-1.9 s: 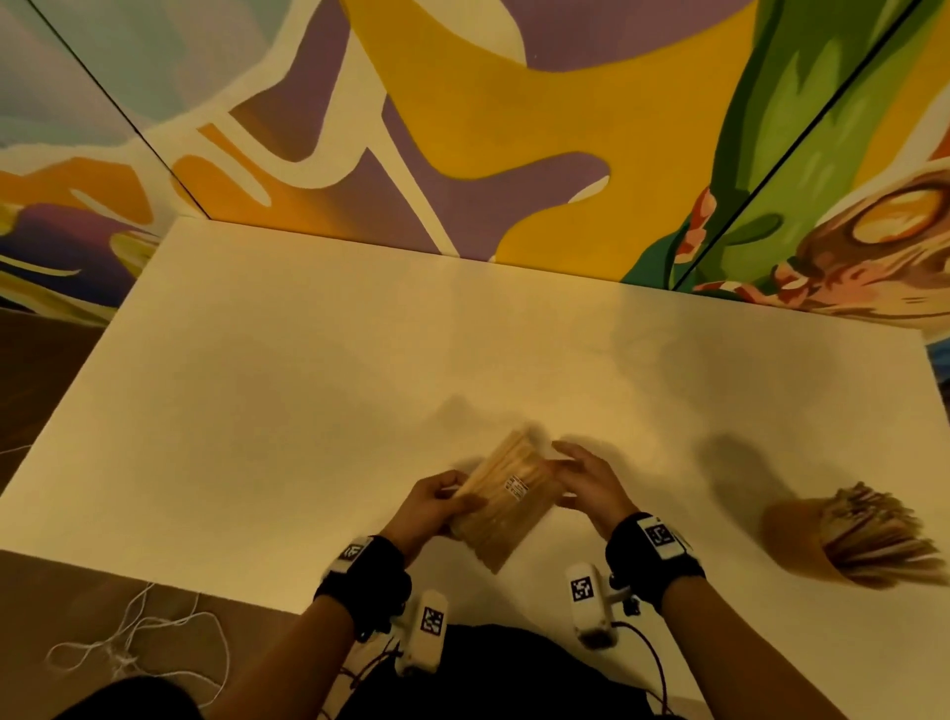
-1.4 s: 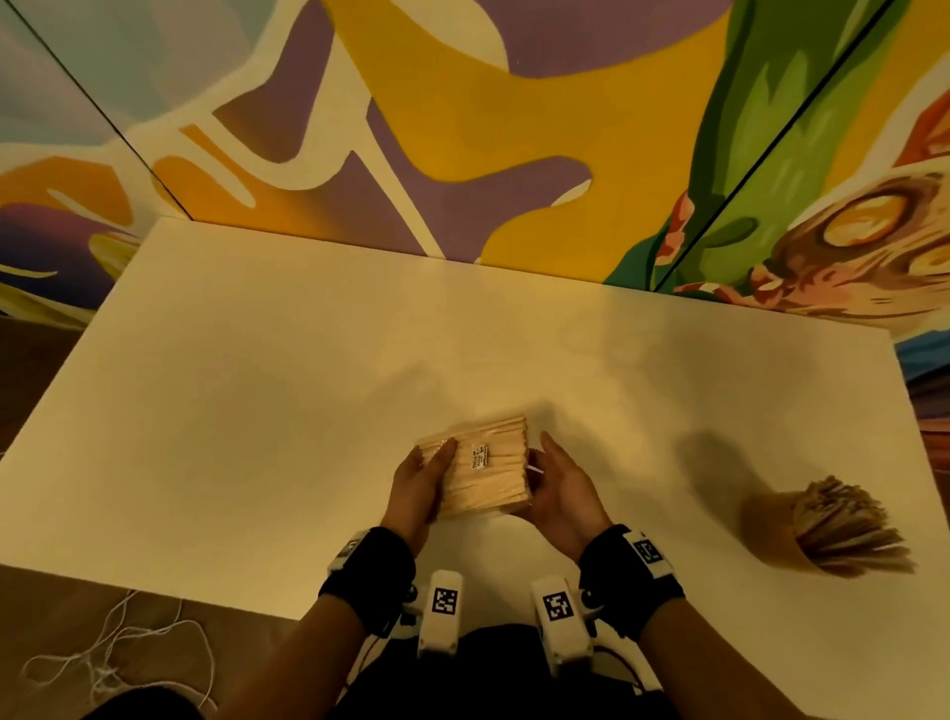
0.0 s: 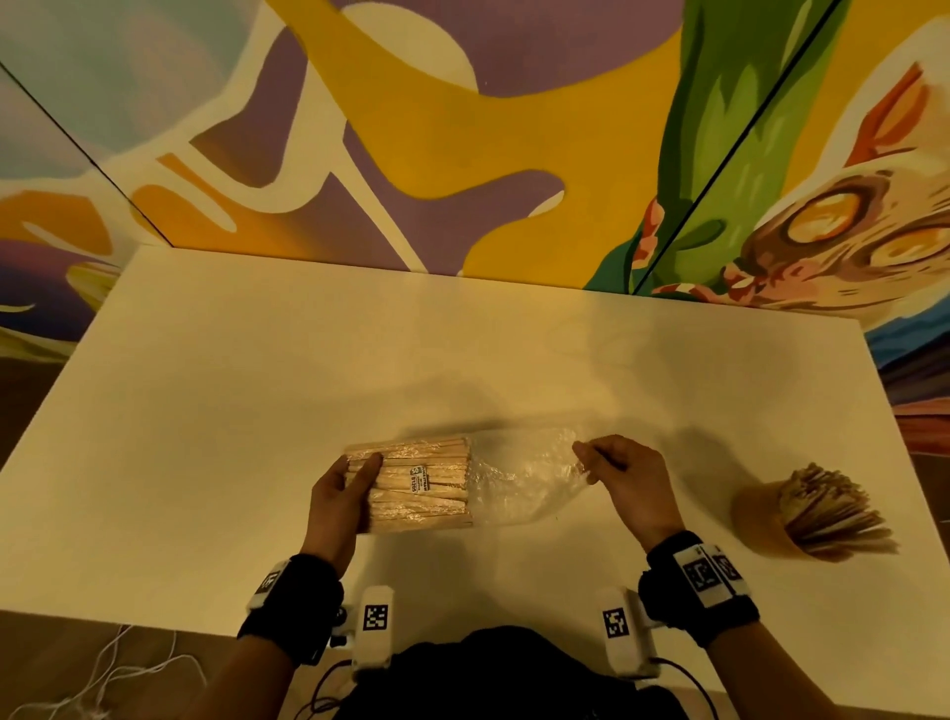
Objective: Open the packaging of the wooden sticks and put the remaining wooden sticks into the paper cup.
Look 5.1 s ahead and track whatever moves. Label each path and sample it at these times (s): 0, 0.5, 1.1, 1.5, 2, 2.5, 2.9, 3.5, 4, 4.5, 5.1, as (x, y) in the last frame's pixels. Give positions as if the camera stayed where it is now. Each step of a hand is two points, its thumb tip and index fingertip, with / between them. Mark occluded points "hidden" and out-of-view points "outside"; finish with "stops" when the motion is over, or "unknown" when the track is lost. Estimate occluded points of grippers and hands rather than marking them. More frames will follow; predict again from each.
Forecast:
clear plastic packaging bag: (468, 480) (461, 469) (445, 472) (447, 473) (461, 478) (458, 477) (456, 489) (459, 501) (469, 491) (468, 491) (484, 484)
bunch of wooden sticks: (411, 485) (404, 477) (390, 480) (390, 479) (399, 482) (397, 484) (403, 489) (416, 501) (438, 495) (449, 498) (468, 497)
left hand: (378, 458)/(383, 459) (368, 450)/(376, 449) (353, 452)/(363, 449) (355, 452)/(368, 450) (364, 452)/(376, 449) (360, 453)/(369, 452) (367, 454)/(376, 455) (367, 449)/(377, 463) (391, 453)/(402, 459) (413, 460)/(422, 460) (423, 450)/(432, 462)
right hand: (578, 449)/(580, 460) (579, 460)/(597, 432) (555, 486)/(556, 484) (562, 466)/(571, 486) (593, 436)/(567, 449) (558, 432)/(555, 460) (514, 484)/(502, 501) (515, 496)/(493, 461) (520, 486)/(518, 436) (522, 495)/(513, 457) (515, 484)/(514, 450)

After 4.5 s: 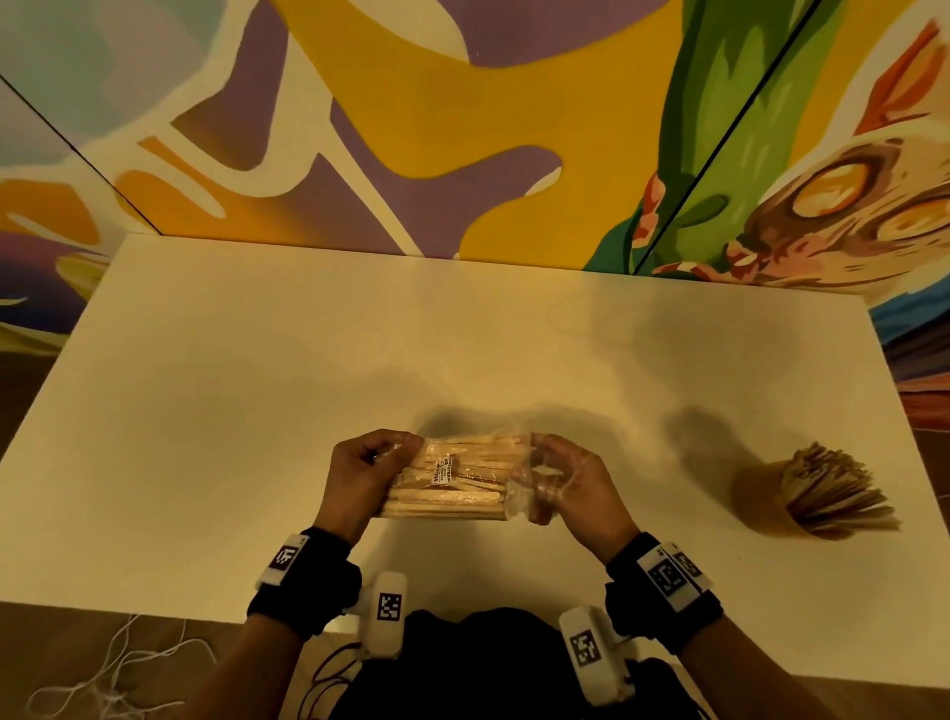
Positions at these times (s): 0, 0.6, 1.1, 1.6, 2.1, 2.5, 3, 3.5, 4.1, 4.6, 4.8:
clear plastic packaging bag: (468, 477) (483, 470) (495, 469) (543, 484) (632, 500) (614, 508) (603, 505) (654, 518) stops
bunch of wooden sticks: hidden hidden (516, 451) (586, 466) (727, 491) (829, 508) (851, 525) (799, 571) (839, 555) (906, 516) (848, 514)
bunch of wooden sticks: (448, 484) (467, 483) (482, 485) (525, 502) (577, 525) (568, 541) (578, 538) (612, 542) stops
left hand: (411, 447)/(420, 447) (421, 437)/(429, 449) (435, 426)/(440, 443) (500, 450)/(506, 450) (557, 472)/(562, 470) (552, 498)/(558, 495) (549, 518)/(536, 513) (825, 617)/(783, 557) (847, 562)/(839, 557) (812, 541)/(815, 542) (823, 546)/(820, 544)
right hand: (522, 481)/(512, 443) (514, 470)/(513, 435) (525, 462)/(522, 439) (593, 489)/(584, 462) (749, 497)/(745, 481) (849, 510)/(842, 491) (882, 535)/(858, 514) (817, 572)/(802, 560) (864, 547)/(858, 551) (927, 502)/(933, 504) (847, 517)/(846, 514)

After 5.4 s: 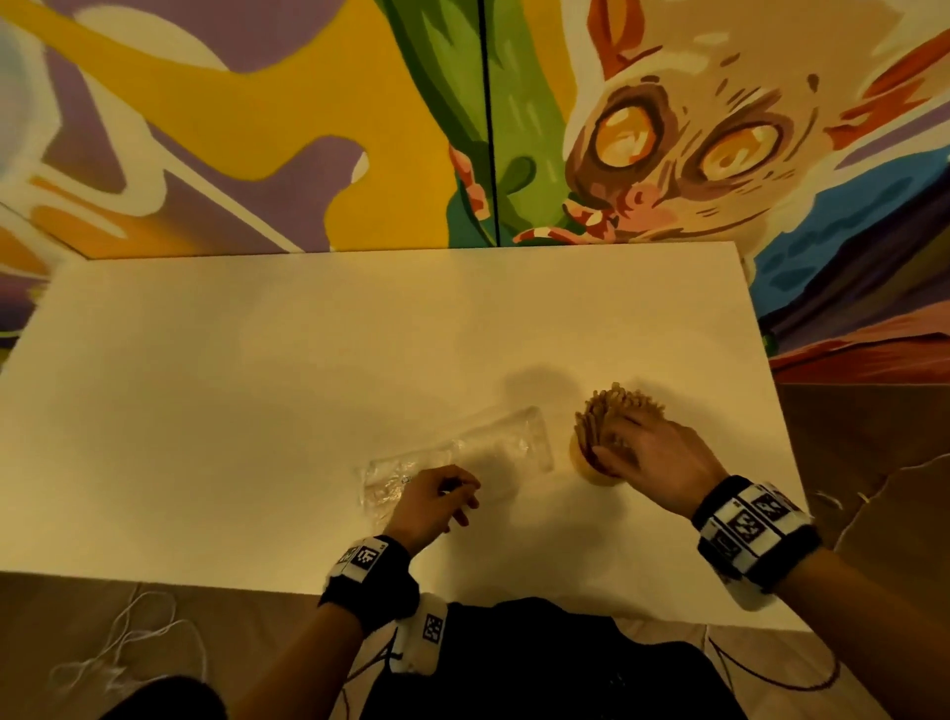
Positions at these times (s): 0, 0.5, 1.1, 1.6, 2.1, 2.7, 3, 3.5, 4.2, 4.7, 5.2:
clear plastic packaging bag: (454, 459) (454, 459) (432, 470) (390, 467) (380, 461) (374, 456) (385, 462) (399, 446) (400, 438) (363, 434) (364, 440)
bunch of wooden sticks: (404, 485) (404, 485) (405, 485) (352, 463) (344, 459) (335, 453) (357, 459) (377, 446) (399, 437) (482, 419) (469, 439)
left hand: (471, 487)/(479, 491) (379, 512)/(366, 482) (391, 506)/(384, 484) (335, 468)/(340, 459) (328, 454)/(328, 441) (315, 448)/(323, 445) (345, 454)/(347, 449) (340, 436)/(343, 442) (335, 412)/(341, 425) (287, 436)/(286, 429) (269, 439)/(269, 432)
right hand: (597, 447)/(607, 441) (516, 479)/(507, 474) (471, 475)/(480, 478) (458, 457)/(423, 447) (413, 433)/(393, 445) (410, 421)/(396, 434) (395, 456)/(384, 438) (422, 443)/(414, 431) (429, 435)/(422, 431) (496, 411)/(497, 408) (487, 429)/(487, 429)

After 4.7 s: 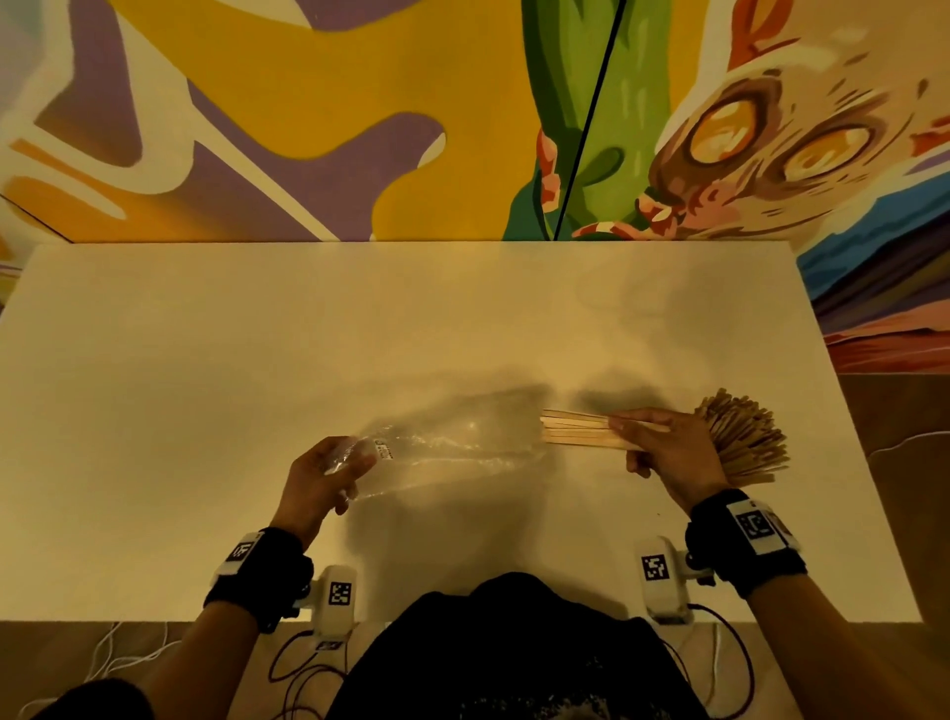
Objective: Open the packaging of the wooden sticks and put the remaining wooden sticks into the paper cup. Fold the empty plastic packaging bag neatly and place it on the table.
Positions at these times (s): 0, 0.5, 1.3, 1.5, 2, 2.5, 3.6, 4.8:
clear plastic packaging bag: (442, 445) (431, 450) (417, 454) stops
brown paper cup of sticks: (715, 445) (715, 445) (715, 445) (715, 445) (715, 445) (707, 455) (599, 430) (581, 435)
bunch of wooden sticks: (595, 430) (582, 452) (562, 517) (580, 521) (703, 496) (765, 444) hidden hidden
left hand: (372, 454)/(366, 445) (338, 455)/(334, 446) (561, 529)/(558, 507) (579, 533)/(561, 533) (700, 534)/(705, 524) (704, 480)/(702, 474) (599, 472)/(590, 478) (589, 468)/(582, 464)
right hand: (613, 422)/(612, 419) (604, 441)/(601, 441) (572, 498)/(571, 507) (591, 488)/(590, 509) (693, 478)/(702, 494) (758, 420)/(769, 427) (591, 450)/(565, 439) (570, 454)/(562, 384)

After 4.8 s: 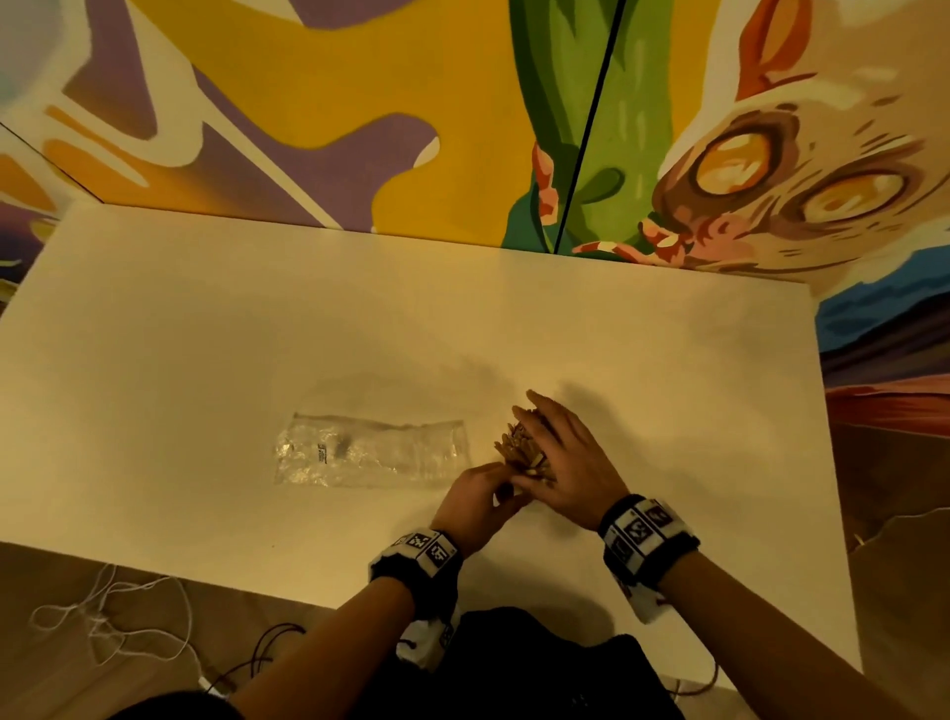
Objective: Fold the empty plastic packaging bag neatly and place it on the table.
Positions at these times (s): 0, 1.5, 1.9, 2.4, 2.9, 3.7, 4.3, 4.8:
clear plastic packaging bag: (373, 451) (373, 451) (373, 451) (412, 478) (453, 540) (408, 559) (389, 698) (377, 570)
brown paper cup of sticks: (530, 460) (429, 342) stops
left hand: (530, 495)/(526, 490) (363, 387)/(368, 374) (250, 465)/(267, 473) (337, 450)/(336, 474) (327, 497)/(331, 514) (216, 554)/(236, 564) (383, 617)/(405, 524) (360, 580)/(378, 548)
right hand: (508, 480)/(515, 408) (541, 497)/(555, 445) (487, 427)/(473, 448) (488, 453)/(472, 453) (579, 495)/(555, 495) (538, 521)/(555, 469) (389, 580)/(359, 545) (346, 623)/(341, 550)

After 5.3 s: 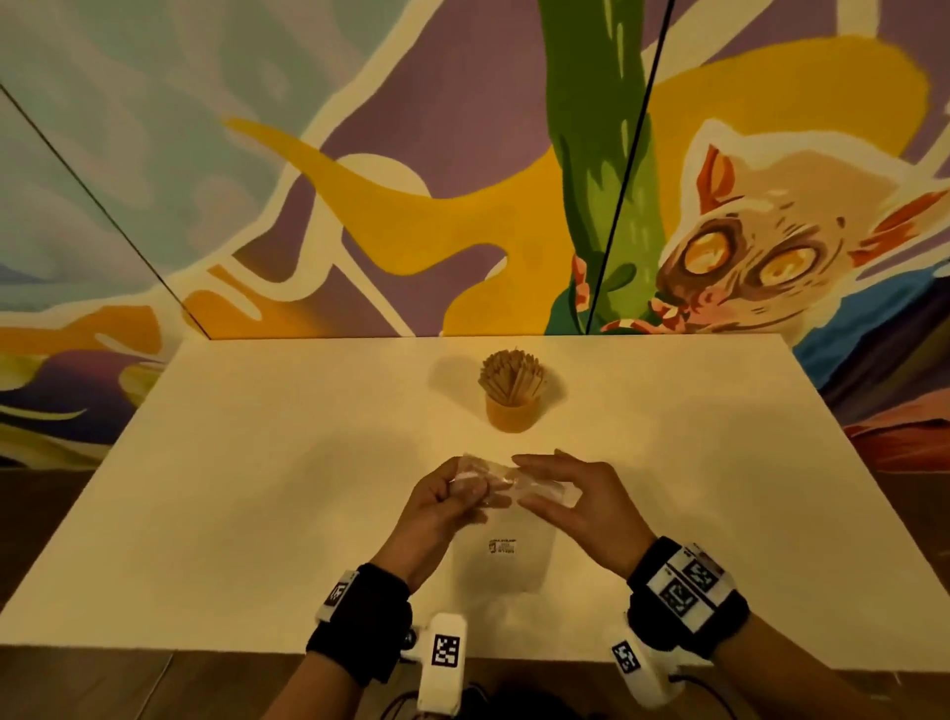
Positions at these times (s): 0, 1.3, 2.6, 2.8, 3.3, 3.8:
clear plastic packaging bag: (505, 523) (440, 543) (401, 444) (400, 444) (399, 443) (400, 426)
left hand: (488, 483)/(491, 475) (417, 521)/(396, 495) (418, 436)/(411, 410) stops
right hand: (518, 499)/(512, 463) (512, 547)/(506, 549) (525, 544)/(559, 520) stops

